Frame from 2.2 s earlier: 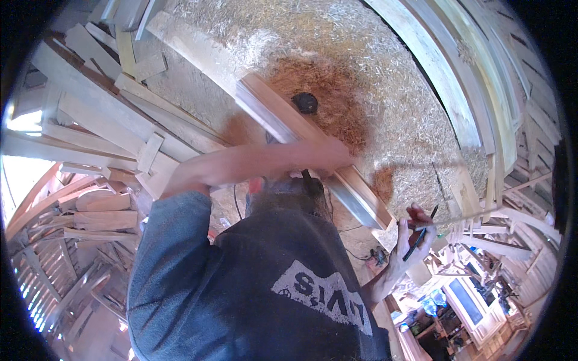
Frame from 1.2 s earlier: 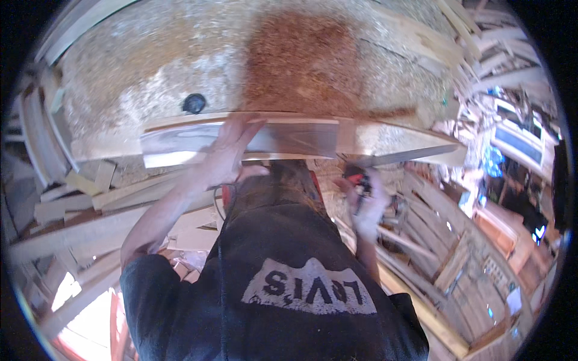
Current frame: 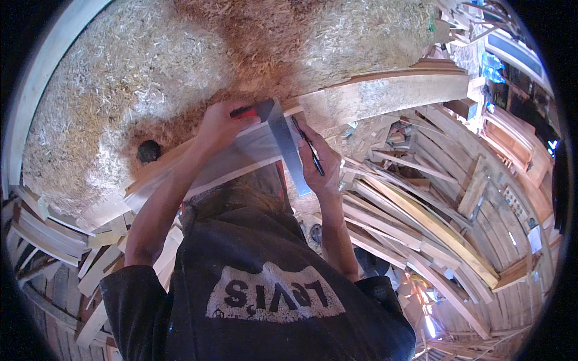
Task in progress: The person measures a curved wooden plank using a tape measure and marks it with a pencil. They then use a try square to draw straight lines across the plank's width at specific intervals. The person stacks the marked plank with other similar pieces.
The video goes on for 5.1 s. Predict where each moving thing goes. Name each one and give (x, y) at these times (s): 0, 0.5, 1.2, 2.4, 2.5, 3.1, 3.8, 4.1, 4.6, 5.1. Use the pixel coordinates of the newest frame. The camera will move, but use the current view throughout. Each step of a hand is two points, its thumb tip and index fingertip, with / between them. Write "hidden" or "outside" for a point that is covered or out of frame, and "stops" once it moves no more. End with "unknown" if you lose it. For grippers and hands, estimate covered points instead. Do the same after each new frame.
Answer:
try square with red handle: (281, 134) (280, 134) (283, 131) (153, 195) (154, 195) (152, 199) (156, 200) (171, 212) (179, 218) (153, 183)
black pencil: (308, 146) (305, 147) (323, 178) (160, 160) (162, 163) (157, 158) (116, 138) (145, 208) (152, 214) (158, 226)
left hand: (258, 120)/(249, 110) (257, 121)/(246, 114) (259, 118)/(249, 108) (165, 182)/(145, 177) (160, 174)/(137, 169) (162, 172)/(136, 167) (165, 167)/(149, 159) (168, 167)/(149, 155) (159, 162)/(144, 154) (165, 159)/(149, 157)
right hand: (303, 141)/(304, 126) (299, 144)/(298, 130) (318, 168)/(313, 164) (156, 168)/(149, 161) (158, 165)/(148, 160) (163, 164)/(152, 160) (118, 154)/(122, 151) (146, 216)/(149, 206) (147, 205)/(146, 193) (159, 225)/(156, 219)

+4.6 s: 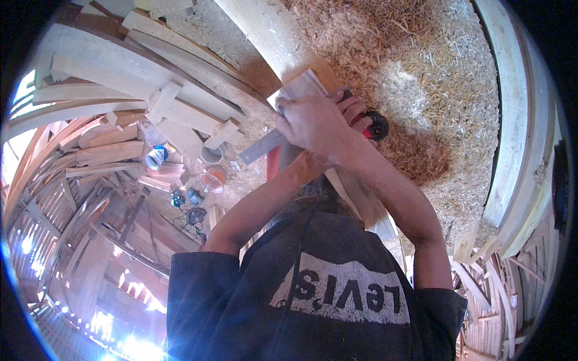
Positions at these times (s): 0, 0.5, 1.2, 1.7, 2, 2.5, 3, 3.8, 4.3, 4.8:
wooden plank with dark grain: (343, 173) (343, 173) (337, 156) (352, 166) (371, 186) (353, 198) (405, 233) (381, 198) (387, 220) (387, 220)
try square with red handle: (269, 142) (318, 105) (446, 155) (446, 169) stops
black pencil: (281, 109) (267, 125) (438, 211) (395, 265) (391, 275) (378, 221) (414, 264) (396, 234) (385, 207) (381, 202)
left hand: (367, 139)/(372, 114) (368, 144)/(367, 120) (343, 195)/(376, 178) (333, 169)/(380, 167) (352, 181)/(389, 197) (323, 171)/(344, 160) (393, 215)/(410, 212) (355, 161)/(391, 161) (183, 33)/(185, 36) unknown
right hand: (306, 110)/(316, 103) (274, 130)/(275, 117) (435, 200)/(443, 192) (402, 260)/(399, 254) (393, 265)/(401, 265) (357, 228)/(375, 223) (401, 260)/(415, 259) (383, 231)/(403, 229) (376, 199)/(385, 185) (355, 170)/(376, 167)

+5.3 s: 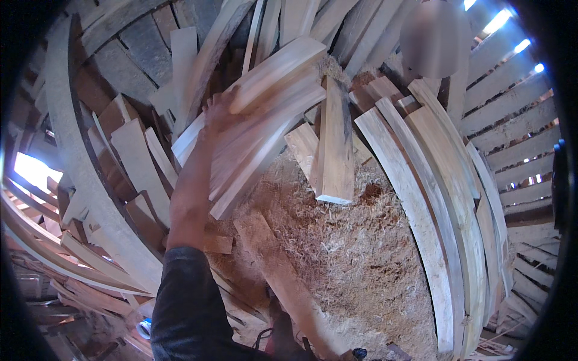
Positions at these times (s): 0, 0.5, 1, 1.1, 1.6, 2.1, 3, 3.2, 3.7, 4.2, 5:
pale planed wooden plank: (253, 90) (277, 242) outside outside outside outside outside outside outside outside outside
left hand: (246, 120)/(236, 87) (254, 257)/(254, 234) outside outside outside (330, 360)/(342, 352) (322, 343)/(322, 338) (318, 336)/(320, 342) (324, 328)/(329, 338) (334, 334)/(336, 328) (325, 323)/(325, 320)

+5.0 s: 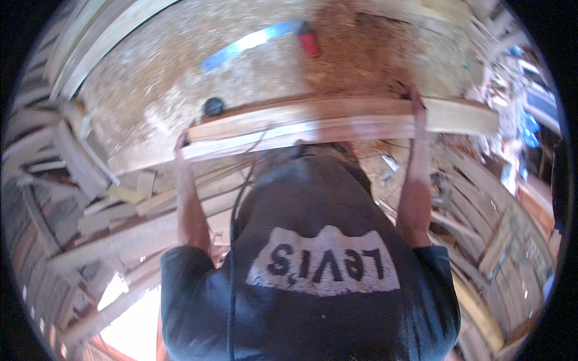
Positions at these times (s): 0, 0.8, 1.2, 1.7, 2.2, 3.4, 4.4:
pale planed wooden plank: (300, 135) (303, 137) (306, 134) (310, 125) stops
black pencil: (413, 96) (414, 95) (395, 95) (407, 138) (404, 147) (409, 148) (433, 135)
left hand: (186, 130)/(198, 124) (185, 129)/(195, 125) (236, 152)/(232, 110) (242, 156)/(238, 138) (221, 151)/(230, 142) (210, 148)/(224, 137) (213, 157)/(200, 141)
right hand: (419, 90)/(409, 92) (417, 91)/(407, 92) (389, 138)/(383, 94) (391, 138)/(391, 121) (388, 139)/(390, 130) (414, 134)/(402, 129) (406, 141)/(409, 131)

